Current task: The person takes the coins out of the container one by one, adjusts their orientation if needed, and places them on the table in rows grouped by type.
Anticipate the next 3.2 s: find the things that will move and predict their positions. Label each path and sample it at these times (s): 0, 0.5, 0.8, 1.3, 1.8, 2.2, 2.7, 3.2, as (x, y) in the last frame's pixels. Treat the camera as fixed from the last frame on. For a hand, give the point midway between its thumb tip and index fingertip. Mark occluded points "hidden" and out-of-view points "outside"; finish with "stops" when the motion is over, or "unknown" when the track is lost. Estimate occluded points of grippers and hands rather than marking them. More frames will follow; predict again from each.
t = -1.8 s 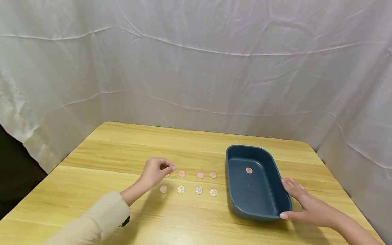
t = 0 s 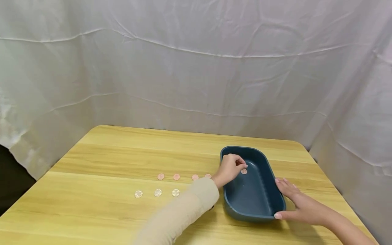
copper coin: (244, 171) (244, 171) (244, 171) (245, 177) (244, 181) (246, 181) (245, 177) hidden
left hand: (248, 166) (246, 171) (244, 171) (246, 176) (243, 178) (246, 178) (244, 174) unknown

